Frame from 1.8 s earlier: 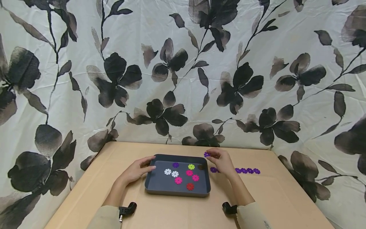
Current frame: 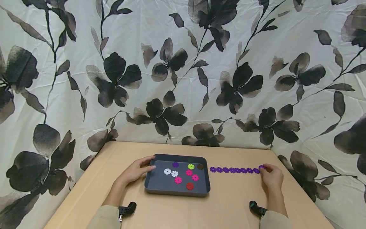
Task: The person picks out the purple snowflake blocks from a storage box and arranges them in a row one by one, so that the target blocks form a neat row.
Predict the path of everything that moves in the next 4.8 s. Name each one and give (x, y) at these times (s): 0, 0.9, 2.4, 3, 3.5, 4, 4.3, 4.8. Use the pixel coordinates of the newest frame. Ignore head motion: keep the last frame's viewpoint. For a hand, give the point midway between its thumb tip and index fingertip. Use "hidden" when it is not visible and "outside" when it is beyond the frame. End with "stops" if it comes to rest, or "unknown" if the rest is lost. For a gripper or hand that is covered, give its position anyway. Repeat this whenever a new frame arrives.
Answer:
right hand: (264, 168) (261, 164) (201, 153) (183, 158) (175, 163) (174, 168) (178, 169) (179, 172)

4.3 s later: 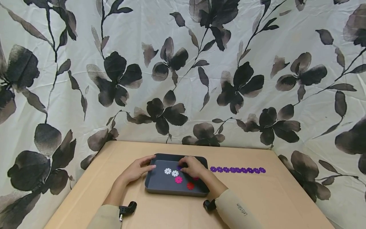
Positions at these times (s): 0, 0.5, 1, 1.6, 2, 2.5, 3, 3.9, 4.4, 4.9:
purple snowflake block: (179, 167) (182, 167) (185, 165) (199, 160) (212, 157) (229, 153) (247, 153) (265, 165) (267, 167) hidden
right hand: (178, 169) (179, 171) (183, 165) (199, 160) (212, 157) (229, 154) (249, 154) (269, 166) (271, 169) unknown

